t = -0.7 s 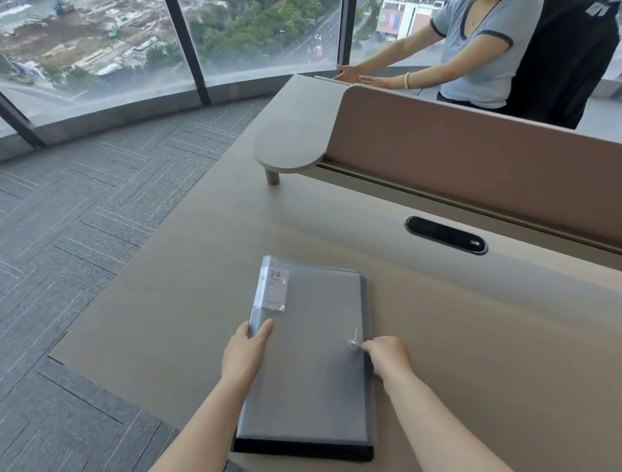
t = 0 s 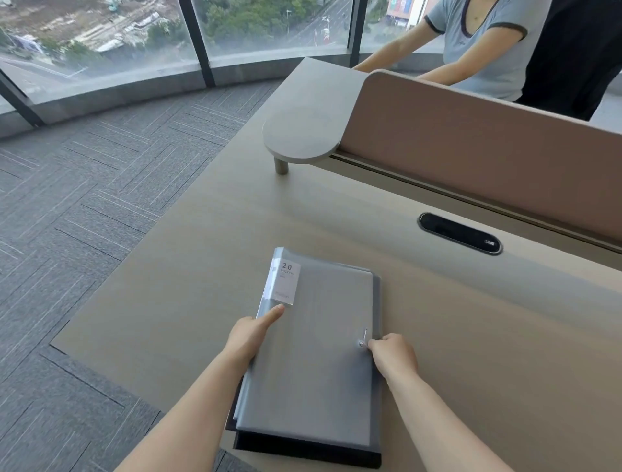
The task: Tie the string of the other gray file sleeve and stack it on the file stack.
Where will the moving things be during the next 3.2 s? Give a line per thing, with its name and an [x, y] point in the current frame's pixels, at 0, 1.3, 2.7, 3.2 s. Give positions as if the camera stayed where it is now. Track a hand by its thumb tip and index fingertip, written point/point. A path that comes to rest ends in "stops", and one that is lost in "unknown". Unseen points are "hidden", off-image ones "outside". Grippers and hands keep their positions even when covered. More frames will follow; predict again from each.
stack of gray and black file sleeves: [311, 352] [303, 312] [240, 260] [240, 262]
left hand: [287, 309]/[277, 331] [276, 273]/[272, 288] [219, 219]/[221, 220] [218, 216]/[220, 222]
right hand: [376, 350]/[382, 353] [370, 306]/[362, 309] [295, 265]/[298, 270] [293, 267]/[302, 269]

